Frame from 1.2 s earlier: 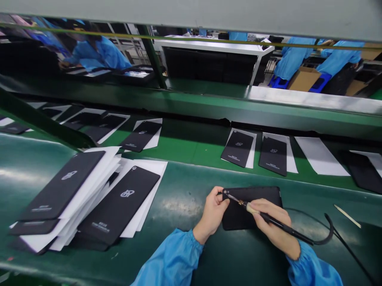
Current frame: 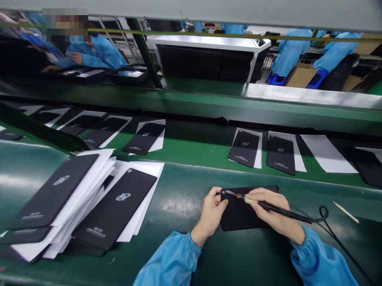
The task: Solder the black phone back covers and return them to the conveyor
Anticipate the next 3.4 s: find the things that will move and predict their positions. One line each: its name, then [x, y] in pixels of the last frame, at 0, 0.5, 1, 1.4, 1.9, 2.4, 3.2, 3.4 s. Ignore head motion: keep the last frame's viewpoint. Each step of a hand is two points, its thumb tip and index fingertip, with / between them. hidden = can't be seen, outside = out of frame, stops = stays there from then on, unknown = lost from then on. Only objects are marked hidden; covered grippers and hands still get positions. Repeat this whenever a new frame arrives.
soldering iron: [267, 206] [267, 206] [266, 210] [268, 220] [268, 222] [263, 230] outside outside
black phone back cover: [250, 207] [251, 207] [252, 208] [254, 209] [254, 210] [256, 210] [333, 167] [369, 158]
right hand: [236, 205]/[230, 203] [236, 205]/[232, 203] [236, 207]/[232, 204] [239, 211]/[235, 212] [238, 212]/[233, 215] [237, 222]/[233, 222] [325, 164]/[324, 163] [330, 154]/[337, 150]

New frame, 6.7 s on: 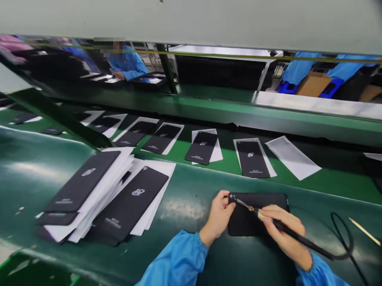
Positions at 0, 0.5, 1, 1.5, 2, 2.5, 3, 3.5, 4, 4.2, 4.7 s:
soldering iron: [278, 224] [275, 224] [278, 219] [277, 213] [277, 217] [277, 219] [286, 220] [278, 232] [276, 232] [275, 236] [284, 199]
black phone back cover: [258, 214] [259, 214] [260, 214] [259, 215] [261, 215] [262, 215] [263, 215] [264, 216] [265, 216] [265, 216] [268, 220]
right hand: [247, 219]/[243, 217] [243, 218]/[238, 216] [246, 216]/[241, 214] [243, 209]/[238, 208] [243, 213]/[238, 211] [243, 214]/[238, 211] [249, 216]/[246, 212] [244, 219]/[241, 215] [244, 221]/[240, 217] [241, 223]/[238, 219] [255, 201]/[249, 197]

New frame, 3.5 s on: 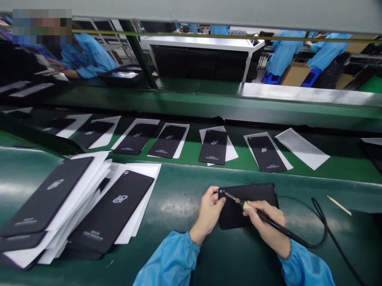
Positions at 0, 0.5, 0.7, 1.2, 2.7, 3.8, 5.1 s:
soldering iron: [264, 217] [262, 218] [261, 221] [269, 185] [316, 158] [283, 197] [257, 208]
black phone back cover: [248, 206] [249, 205] [250, 206] [259, 208] [346, 155] stops
black phone back cover: [266, 153] [266, 153] [266, 153] [266, 153] [305, 141] [236, 221] [239, 201]
left hand: [212, 199]/[206, 195] [212, 199]/[206, 195] [212, 199]/[206, 194] [214, 198]/[209, 193] [210, 195]/[210, 193] [207, 195]/[204, 187] [209, 196]/[204, 191]
right hand: [233, 210]/[230, 206] [232, 212]/[229, 208] [230, 214]/[227, 210] [243, 191]/[237, 187] [280, 157]/[281, 150] [256, 192]/[251, 179] [227, 206]/[221, 203]

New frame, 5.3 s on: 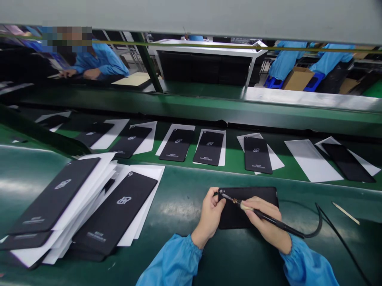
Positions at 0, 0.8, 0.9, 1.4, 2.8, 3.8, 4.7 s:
soldering iron: [260, 214] [263, 205] [263, 205] [262, 209] [261, 225] outside hidden
black phone back cover: [248, 207] [247, 208] [247, 208] [247, 208] [251, 209] [366, 157] [344, 164]
right hand: [232, 211]/[226, 208] [231, 203]/[227, 202] [231, 203]/[226, 202] [231, 206]/[226, 204] [232, 216]/[228, 213] [331, 157]/[334, 156] unknown

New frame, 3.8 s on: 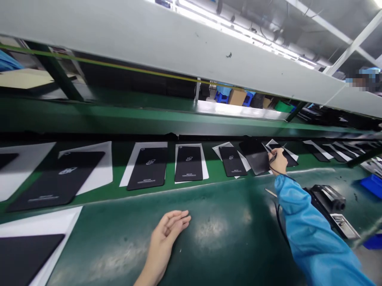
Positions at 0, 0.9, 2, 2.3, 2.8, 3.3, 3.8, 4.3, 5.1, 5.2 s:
soldering iron: [276, 154] hidden [217, 222] [213, 224] [210, 221] [210, 214] [210, 216] [210, 217] [211, 228] [211, 228]
black phone back cover: [255, 156] [233, 169] stops
black phone back cover: [232, 160] hidden [198, 219] [197, 220] stops

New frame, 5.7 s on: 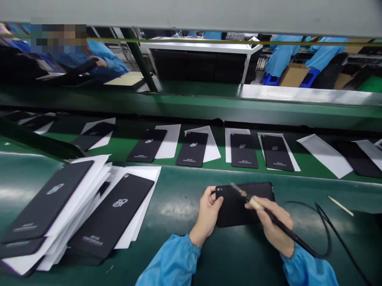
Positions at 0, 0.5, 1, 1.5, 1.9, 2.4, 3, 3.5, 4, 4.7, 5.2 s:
soldering iron: [270, 214] [311, 177] [351, 153] [312, 162] [369, 159] [285, 185] [267, 209] [259, 210] [260, 208] [259, 202] [258, 204]
black phone back cover: [245, 204] [284, 182] [335, 150] [328, 156] stops
black phone back cover: [276, 153] [276, 153] [276, 153] [310, 144] [321, 144] [239, 210] [238, 202] [237, 201] [239, 202] stops
right hand: [240, 209]/[235, 200] [274, 175]/[270, 176] [293, 153]/[301, 151] [273, 158]/[278, 155] [322, 157]/[316, 154] [256, 189]/[251, 178] [237, 207]/[235, 205] [229, 209]/[224, 206] [229, 208]/[224, 205] [228, 201]/[223, 200] [228, 204]/[223, 201]

